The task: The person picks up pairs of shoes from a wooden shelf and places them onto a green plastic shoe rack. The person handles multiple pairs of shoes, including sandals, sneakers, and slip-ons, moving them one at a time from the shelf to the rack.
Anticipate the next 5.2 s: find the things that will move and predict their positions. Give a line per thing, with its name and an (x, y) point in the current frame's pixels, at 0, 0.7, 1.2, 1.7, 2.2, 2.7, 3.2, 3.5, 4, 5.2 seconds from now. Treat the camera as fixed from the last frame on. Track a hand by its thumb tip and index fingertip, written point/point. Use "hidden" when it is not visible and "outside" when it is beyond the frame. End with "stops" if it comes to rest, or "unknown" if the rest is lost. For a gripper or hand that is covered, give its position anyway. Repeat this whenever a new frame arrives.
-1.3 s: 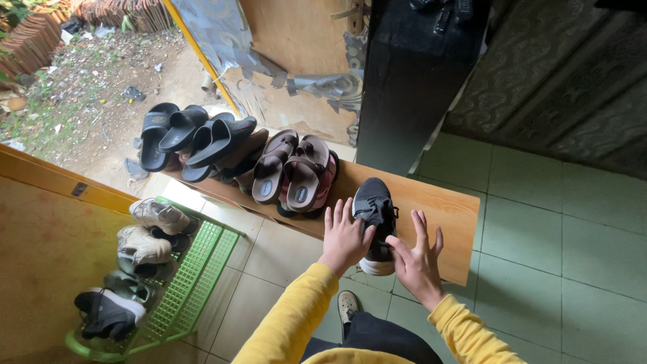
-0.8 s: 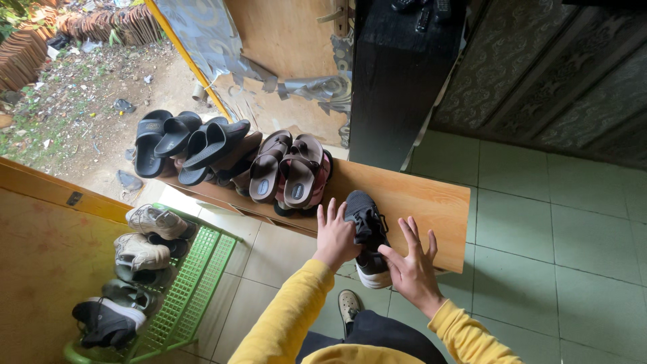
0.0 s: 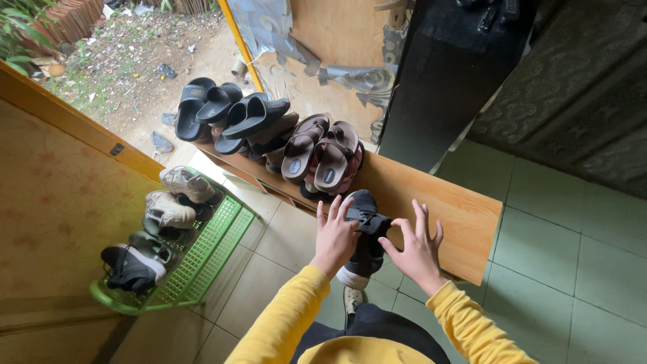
black sneaker with white sole: (364, 237) (364, 244) (341, 244) (282, 255) (228, 278) (201, 282) (175, 286) (161, 277) (134, 254) (137, 249)
black sneaker with white sole: (131, 269) (131, 269) (131, 269) (131, 269) (131, 269) (131, 269) (131, 269) (131, 269) (131, 269) (165, 215)
left hand: (358, 236)/(356, 232) (357, 243)/(355, 240) (334, 250)/(330, 246) (277, 265)/(274, 264) (223, 294)/(221, 293) (202, 304)/(201, 301) (181, 307)/(180, 306) (171, 300)/(171, 299) (158, 267)/(142, 268) (146, 260)/(144, 263)
right hand: (382, 241)/(395, 224) (383, 239)/(387, 225) (362, 242)/(363, 230) (302, 246)/(299, 238) (241, 273)/(237, 266) (214, 277)/(208, 276) (186, 277)/(181, 275) (170, 269)/(165, 268) (147, 252)/(141, 250) (169, 235)/(168, 223)

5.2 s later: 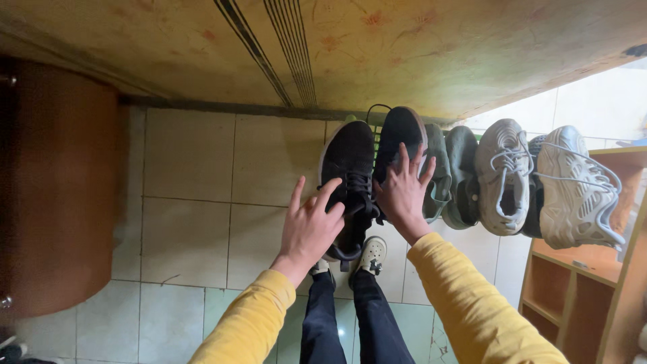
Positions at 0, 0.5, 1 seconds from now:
black sneaker with white sole: (348, 188) (361, 174) (358, 163)
black sneaker with white sole: (398, 154) (407, 164) (410, 159)
left hand: (339, 215)/(333, 217) (359, 197)/(354, 197) (354, 175)/(348, 169)
right hand: (372, 183)/(390, 169) (428, 183)/(433, 185) (436, 183)/(441, 182)

